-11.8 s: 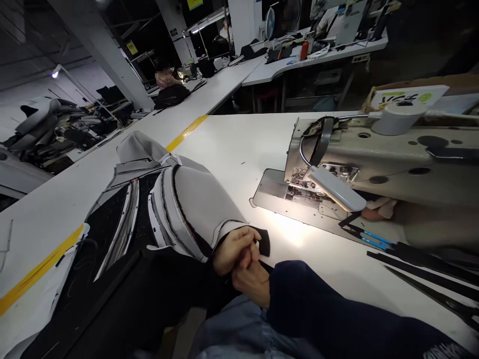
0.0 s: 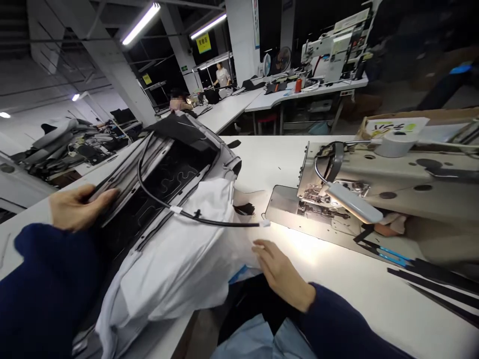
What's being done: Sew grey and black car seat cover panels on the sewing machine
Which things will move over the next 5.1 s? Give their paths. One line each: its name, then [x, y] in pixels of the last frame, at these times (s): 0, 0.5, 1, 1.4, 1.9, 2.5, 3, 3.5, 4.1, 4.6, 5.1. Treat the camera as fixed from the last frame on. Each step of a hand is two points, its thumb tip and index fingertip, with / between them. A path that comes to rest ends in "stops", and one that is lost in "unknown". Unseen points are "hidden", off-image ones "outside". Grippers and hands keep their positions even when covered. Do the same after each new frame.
grey and black car seat cover: hidden [174, 229] [199, 212] [195, 210] [206, 213] [209, 209] [209, 211] [203, 212] [209, 210] [210, 210] [215, 209]

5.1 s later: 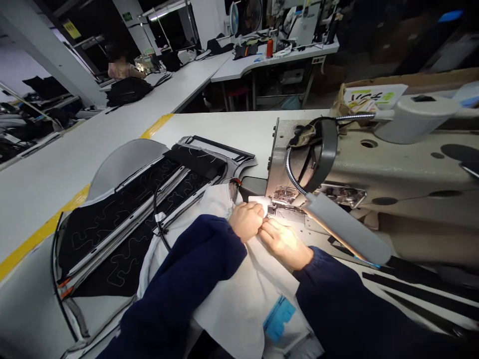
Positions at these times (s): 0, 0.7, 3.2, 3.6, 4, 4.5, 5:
grey and black car seat cover: [157, 227] [165, 222] [169, 218] [168, 216] [156, 230] [154, 235] [131, 252]
left hand: [261, 217]/[262, 214] [271, 217]/[272, 213] [267, 212]/[268, 218] [267, 214]/[270, 217] [219, 200]/[222, 175] [266, 238]/[257, 230] [134, 173]/[114, 185]
right hand: [262, 232]/[261, 236] [272, 232]/[268, 235] unknown

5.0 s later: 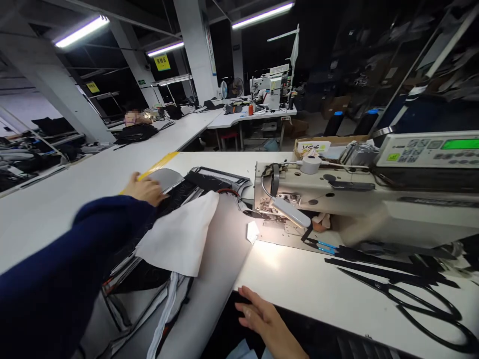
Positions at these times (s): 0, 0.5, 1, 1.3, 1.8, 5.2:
grey and black car seat cover: [168, 244] [179, 237] [179, 226] [180, 220] [180, 216] [185, 220]
left hand: [177, 191]/[160, 198] [222, 194]/[216, 198] [228, 233]/[231, 234] [227, 228]/[223, 221] [265, 229]/[265, 225] unknown
right hand: [248, 306]/[238, 286] [219, 301]/[215, 267] [236, 273]/[231, 264] [252, 245]/[249, 225] [249, 241]/[244, 244] [257, 245]/[253, 236]

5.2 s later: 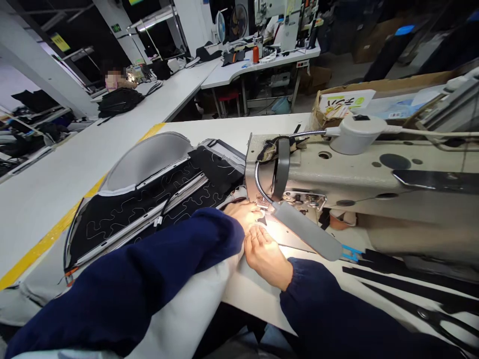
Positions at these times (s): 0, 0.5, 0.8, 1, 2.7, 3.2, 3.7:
grey and black car seat cover: [156, 221] [157, 219] [159, 219] [156, 217] [118, 172] [43, 190] [63, 219]
metal hammer with wooden handle: outside outside outside outside hidden hidden [474, 57]

